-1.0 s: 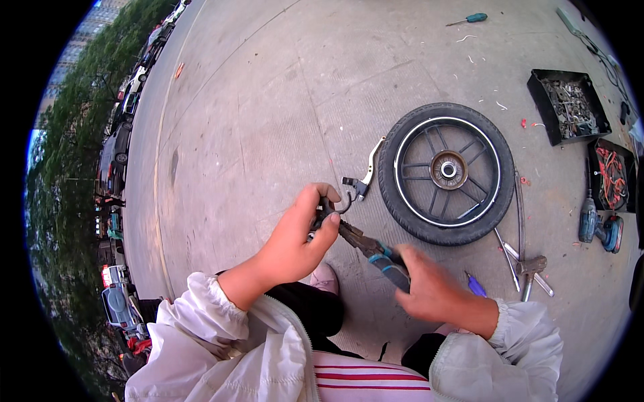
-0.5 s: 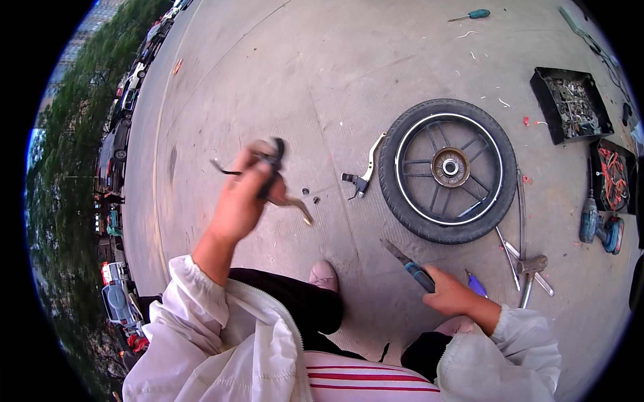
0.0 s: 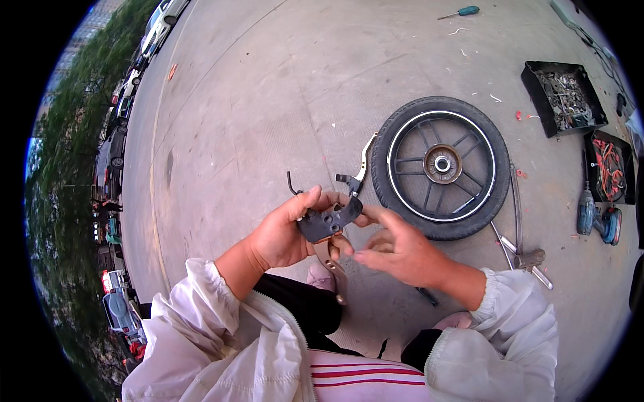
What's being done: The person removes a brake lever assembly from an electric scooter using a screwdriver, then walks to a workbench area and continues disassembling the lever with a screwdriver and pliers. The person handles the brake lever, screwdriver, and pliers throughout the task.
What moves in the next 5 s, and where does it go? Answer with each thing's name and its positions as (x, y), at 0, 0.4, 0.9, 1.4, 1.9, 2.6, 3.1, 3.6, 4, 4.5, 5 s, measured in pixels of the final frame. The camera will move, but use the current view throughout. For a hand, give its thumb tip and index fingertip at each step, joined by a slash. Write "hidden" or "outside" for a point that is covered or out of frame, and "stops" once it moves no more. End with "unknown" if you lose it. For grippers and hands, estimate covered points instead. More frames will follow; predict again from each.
black lever bracket with wire: (327, 221) (341, 216) (316, 203) (371, 209) stops
orange-gold brake lever: (333, 266) (350, 235) (361, 237) (363, 236) (348, 245) (352, 256) (351, 261) (351, 251) (349, 248) (346, 232) (343, 267)
left hand: (314, 180)/(355, 202) (306, 178)/(356, 188) (313, 185)/(322, 192) (360, 252)/(367, 210) (353, 254)/(350, 235) (358, 277)/(348, 251) (357, 287)/(348, 263) (354, 275)/(351, 267) (346, 268)/(344, 264) (325, 216)/(330, 261) (358, 298)/(331, 275)
right hand: (359, 255)/(364, 210) (343, 249)/(347, 213) (367, 247)/(357, 221) (367, 243)/(352, 223) (371, 236)/(361, 231) (380, 254)/(365, 244) (382, 257)/(364, 248) (382, 248)/(360, 240) (377, 246)/(355, 239) (376, 235)/(364, 225) (377, 256)/(372, 253)

